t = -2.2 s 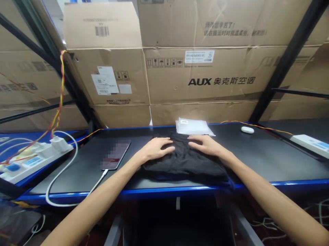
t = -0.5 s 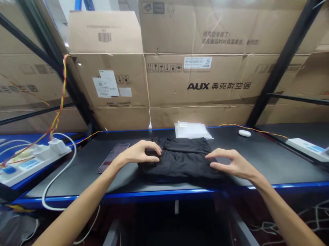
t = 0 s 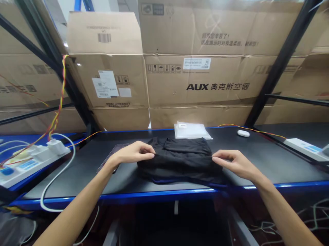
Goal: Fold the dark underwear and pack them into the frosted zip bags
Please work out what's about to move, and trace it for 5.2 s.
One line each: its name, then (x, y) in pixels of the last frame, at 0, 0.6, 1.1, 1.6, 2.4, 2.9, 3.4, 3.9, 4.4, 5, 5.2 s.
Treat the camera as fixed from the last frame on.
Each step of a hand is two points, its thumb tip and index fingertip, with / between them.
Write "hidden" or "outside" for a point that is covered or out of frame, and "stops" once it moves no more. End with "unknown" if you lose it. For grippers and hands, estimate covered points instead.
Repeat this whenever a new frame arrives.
black underwear: (182, 156) (181, 153) (177, 153) (181, 151) (188, 152) (190, 151) (202, 155) (199, 155) stops
left hand: (155, 156)/(156, 158) (153, 147)/(153, 146) (149, 150)/(137, 157) (159, 138)/(155, 140) (178, 151)/(172, 151) (174, 150)/(170, 150) (213, 167)/(214, 160) (177, 158)/(179, 148) (175, 150)/(175, 144) (179, 146)/(179, 141) (181, 145)/(180, 141)
right hand: (213, 159)/(212, 162) (208, 153)/(210, 152) (175, 167)/(171, 154) (184, 165)/(180, 156) (202, 160)/(196, 153) (204, 160)/(197, 153) (219, 164)/(214, 157) (203, 156)/(196, 146) unknown

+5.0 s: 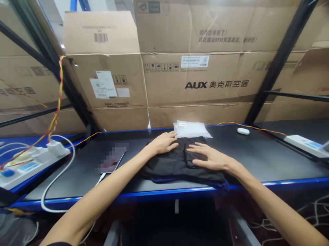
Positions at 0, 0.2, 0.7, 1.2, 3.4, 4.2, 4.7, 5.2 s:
black underwear: (196, 154) (196, 154) (196, 154) (197, 154) (179, 143) (178, 142) (178, 141) (176, 139)
frosted zip bag: (191, 129) (190, 130) (181, 132) (176, 137) (175, 135) (176, 136) stops
left hand: (178, 145)/(178, 140) (180, 144)/(179, 140) (171, 146)/(174, 146) (170, 150)/(172, 148) (168, 149)/(172, 149) stops

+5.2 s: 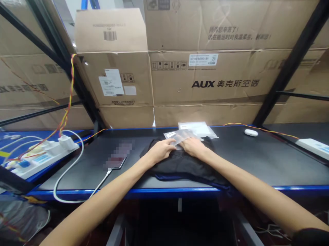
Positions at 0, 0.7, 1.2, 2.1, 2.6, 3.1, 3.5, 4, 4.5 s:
black underwear: (181, 138) (182, 138) (181, 138) (182, 138) (179, 137) (181, 137) (182, 138) (181, 139) (163, 132)
frosted zip bag: (180, 137) (180, 136) (180, 137) (181, 139) (178, 137) (180, 137) (181, 139) (180, 139) (163, 132)
left hand: (172, 148)/(177, 150) (172, 149)/(177, 150) (171, 149)/(176, 150) (167, 146)/(172, 145) (195, 150)/(192, 148) (185, 147)/(182, 148) (161, 145)/(162, 145) (175, 147)/(183, 139) (168, 139)/(166, 133)
right hand: (179, 142)/(178, 142) (183, 145)/(177, 145) (184, 147)/(179, 146) (199, 148)/(194, 147) (198, 148)/(194, 148) unknown

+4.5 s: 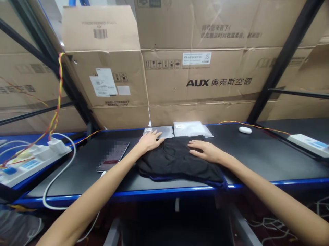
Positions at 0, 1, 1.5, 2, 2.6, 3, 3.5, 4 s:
left hand: (163, 139)/(162, 133) (169, 156)/(172, 145) (167, 139)/(168, 137) (164, 138)/(168, 137) (159, 152)/(166, 150) (152, 178)/(154, 169) (155, 146)/(154, 150) (151, 145)/(147, 146)
right hand: (191, 153)/(187, 147) (184, 161)/(178, 148) (194, 139)/(192, 138) (199, 139)/(196, 139) (204, 154)/(197, 152) (211, 182)/(206, 174) (208, 150)/(207, 151) (203, 149)/(205, 148)

